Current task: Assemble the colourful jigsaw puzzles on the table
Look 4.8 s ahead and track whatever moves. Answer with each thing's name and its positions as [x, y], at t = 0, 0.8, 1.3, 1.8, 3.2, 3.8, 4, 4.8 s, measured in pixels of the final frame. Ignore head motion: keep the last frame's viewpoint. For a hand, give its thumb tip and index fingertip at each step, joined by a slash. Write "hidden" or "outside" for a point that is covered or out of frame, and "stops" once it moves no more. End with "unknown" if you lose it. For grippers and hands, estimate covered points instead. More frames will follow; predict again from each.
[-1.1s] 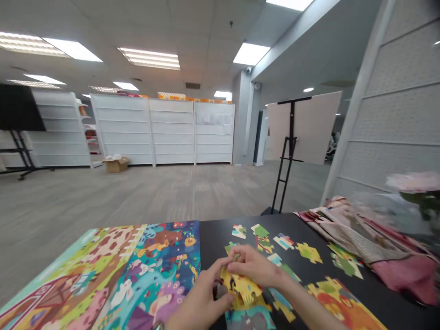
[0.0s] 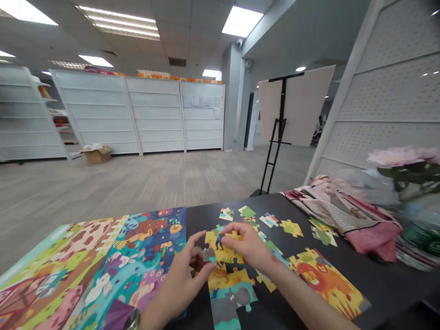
yellow puzzle section with explorer figure: [224, 248] [273, 276] [270, 281] [273, 281] [279, 283] stops
orange lion puzzle section: [327, 282] [327, 282] [327, 282] [327, 282] [327, 282] [327, 282] [327, 282] [318, 274]
left hand: [209, 264]/[208, 236] [220, 317]/[229, 290] [216, 323]/[223, 295] outside/[271, 300] [277, 306]/[273, 288] [270, 297]/[271, 287] [274, 302]/[272, 287] [278, 309]/[273, 284]
right hand: [223, 241]/[223, 239] [268, 263]/[264, 257] [267, 272]/[260, 268] [278, 273]/[261, 260] [276, 257]/[264, 253] [289, 267]/[271, 264] [298, 247]/[281, 235] [307, 277]/[305, 253]

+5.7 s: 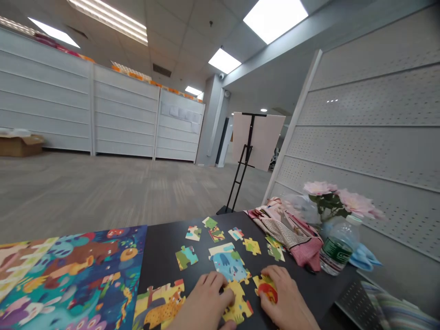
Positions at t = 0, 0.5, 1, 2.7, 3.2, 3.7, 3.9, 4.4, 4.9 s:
orange lion puzzle section: [267, 291] [259, 296] [254, 303] hidden [278, 307] [276, 308] [274, 307] [275, 309] [273, 304]
left hand: outside/[231, 306] outside/[233, 307] outside/[232, 307] outside/[266, 306] outside/[257, 299] outside/[256, 300] outside/[252, 286] outside/[256, 306] [243, 311]/[253, 298]
right hand: [265, 292]/[260, 278] [255, 286]/[250, 285] [247, 278]/[241, 263] unknown

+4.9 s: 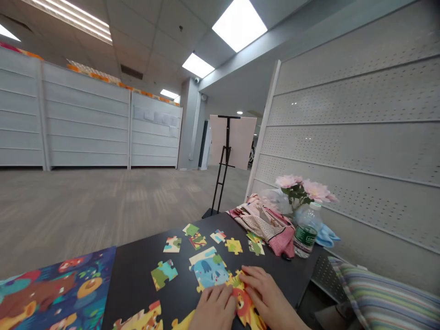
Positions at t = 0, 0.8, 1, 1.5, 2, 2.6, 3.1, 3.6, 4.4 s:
orange lion puzzle section: [245, 303] [246, 306] [246, 307] [247, 309] [251, 307] [251, 308] [253, 312] [253, 312] [254, 308]
left hand: [227, 315]/[236, 298] [232, 311]/[238, 296] [235, 306]/[240, 296] [233, 308]/[243, 295] [240, 300]/[242, 296] [234, 311]/[242, 288] outside/[242, 288] outside/[244, 308] outside/[242, 312]
right hand: [247, 288]/[237, 277] [247, 288]/[240, 278] [245, 288]/[239, 279] [253, 286]/[244, 278] [252, 292]/[244, 279] [253, 296]/[243, 281] [263, 296]/[260, 280] [265, 309]/[262, 292] [265, 315]/[259, 305]

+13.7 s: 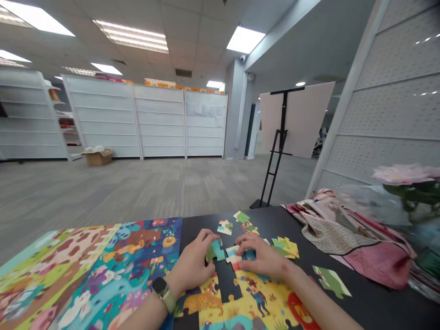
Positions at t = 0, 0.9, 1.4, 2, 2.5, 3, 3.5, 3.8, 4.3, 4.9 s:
green and teal puzzle piece: [215, 250] [215, 251] [214, 257] [226, 287] [241, 319] outside outside outside stops
green puzzle piece with cream edge: [331, 281] [331, 281] [331, 281] [331, 281] [331, 281] [331, 281] [331, 281] [330, 279] [328, 267] [225, 272]
left hand: [208, 263]/[221, 241] [205, 262]/[222, 241] [210, 255]/[220, 242] [218, 288]/[227, 265] [232, 311]/[235, 290] outside outside outside outside/[241, 325] [210, 291]/[220, 258]
right hand: [238, 267]/[239, 259] [242, 248]/[236, 253] [238, 258]/[239, 255] [244, 250]/[242, 253] [243, 300]/[247, 300] outside outside [333, 293]/[319, 273] [329, 269]/[323, 256] [224, 268]/[213, 264]

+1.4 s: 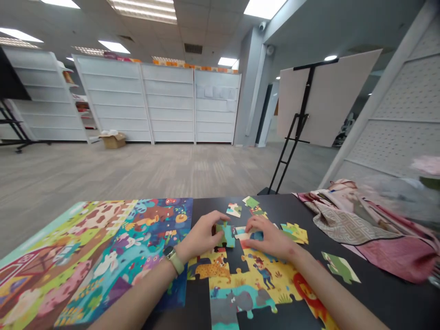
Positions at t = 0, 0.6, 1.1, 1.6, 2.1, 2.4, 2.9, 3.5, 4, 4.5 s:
green and teal puzzle piece: [225, 236] [236, 262] [251, 290] outside outside [258, 319] stops
green puzzle piece with cream edge: [340, 268] [340, 268] [340, 268] [340, 268] [340, 268] [342, 266] [341, 255] [235, 250] [232, 250] [200, 235]
left hand: [220, 234]/[231, 223] [229, 262]/[237, 244] [241, 282]/[245, 265] outside/[250, 301] [241, 328]/[250, 306] [243, 322]/[251, 308] [245, 306]/[249, 295] [220, 263]/[230, 237] [223, 251]/[230, 245] [194, 233]/[198, 231]
right hand: [248, 239]/[248, 236] [254, 232]/[252, 234] [253, 275]/[256, 275] [259, 321]/[249, 313] outside/[255, 329] [345, 279]/[331, 260] [343, 257]/[336, 244] [234, 246]/[223, 241] [236, 236]/[230, 233] [238, 231]/[232, 227]

